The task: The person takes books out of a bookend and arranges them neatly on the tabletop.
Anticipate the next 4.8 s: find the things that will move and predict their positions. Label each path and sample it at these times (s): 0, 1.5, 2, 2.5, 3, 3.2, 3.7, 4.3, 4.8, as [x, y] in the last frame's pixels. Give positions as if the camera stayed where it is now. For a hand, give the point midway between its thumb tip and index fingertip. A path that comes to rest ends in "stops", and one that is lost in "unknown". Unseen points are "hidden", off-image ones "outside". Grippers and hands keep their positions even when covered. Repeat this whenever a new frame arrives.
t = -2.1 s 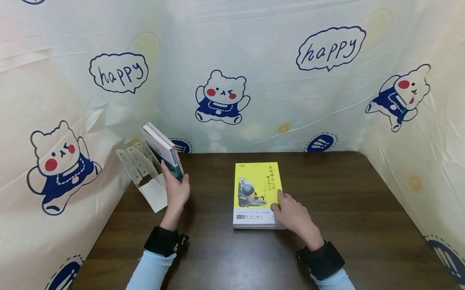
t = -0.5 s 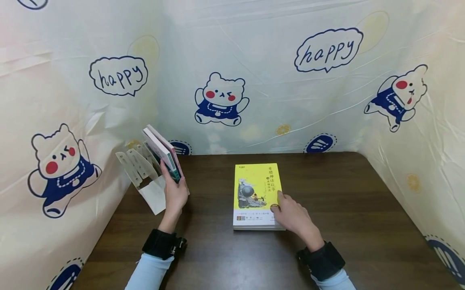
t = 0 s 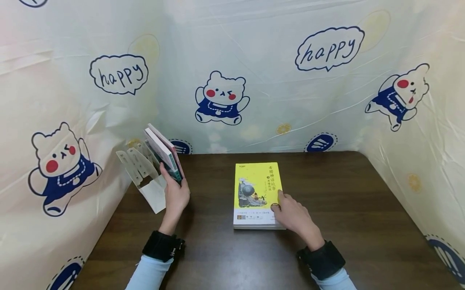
left hand: [165, 170] [166, 173] [166, 172] [164, 174] [161, 173] [161, 173] [159, 173] [158, 172] [156, 174]

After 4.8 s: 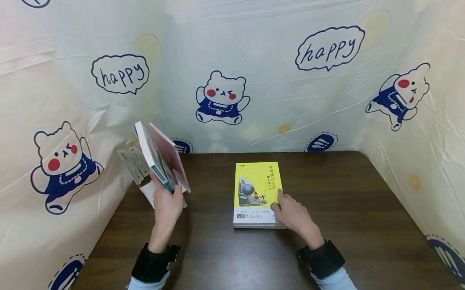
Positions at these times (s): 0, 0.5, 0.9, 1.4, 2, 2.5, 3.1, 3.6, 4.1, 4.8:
teal and white JINGDIAN storybook: [156, 159] [154, 159] [155, 161] [154, 163] [158, 165] [166, 167] [177, 166] [184, 163] [190, 162] [196, 160]
left hand: [156, 173] [155, 176] [155, 177] [158, 180] [162, 184] [164, 185] [174, 183] [181, 180] [185, 180] [191, 178]

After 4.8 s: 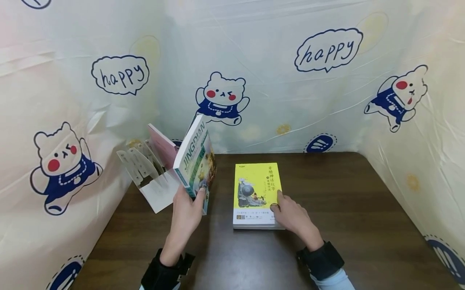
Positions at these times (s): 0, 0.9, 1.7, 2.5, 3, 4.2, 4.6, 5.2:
teal and white JINGDIAN storybook: [196, 161] [206, 163] [209, 166] [208, 167] [210, 168] [219, 170] [221, 170] [223, 172]
left hand: [190, 179] [197, 177] [199, 178] [196, 177] [197, 178] [205, 180] stops
right hand: [269, 199] [269, 200] [269, 200] [269, 200] [267, 200] [244, 176] stops

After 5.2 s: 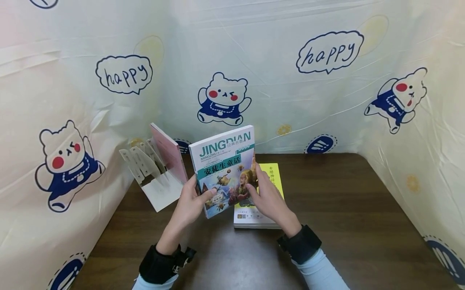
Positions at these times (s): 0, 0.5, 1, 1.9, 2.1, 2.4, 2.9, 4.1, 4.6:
teal and white JINGDIAN storybook: [225, 171] [225, 171] [224, 170] [227, 171] [228, 171] [231, 171] [234, 173] [243, 176] [247, 177]
right hand: [243, 174] [246, 176] [247, 176] [247, 178] [248, 178] [248, 179] [251, 180] [258, 184] [260, 185]

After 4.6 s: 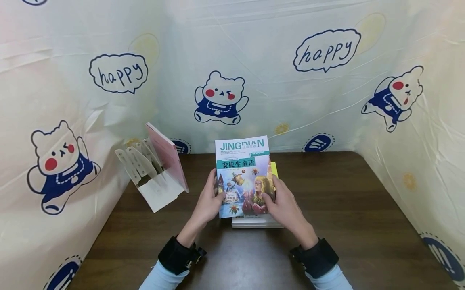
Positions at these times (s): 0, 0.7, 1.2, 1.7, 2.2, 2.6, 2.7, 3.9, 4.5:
teal and white JINGDIAN storybook: [245, 176] [251, 179] [254, 182] [256, 185] [257, 188] stops
left hand: [214, 179] [220, 182] [226, 185] [229, 187] [231, 190] stops
right hand: [258, 184] [265, 186] [267, 188] [268, 192] stops

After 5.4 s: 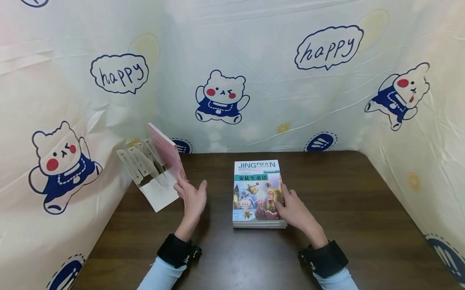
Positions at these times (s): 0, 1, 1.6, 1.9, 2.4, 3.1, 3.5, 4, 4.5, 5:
thin pink book: [169, 154] [169, 154] [168, 153] [167, 153] [167, 155] [166, 155] [166, 157] [163, 160] stops
left hand: [183, 174] [171, 161] [168, 159] [167, 159] [167, 162] [165, 164] [165, 166] [162, 168] [162, 169] [159, 174]

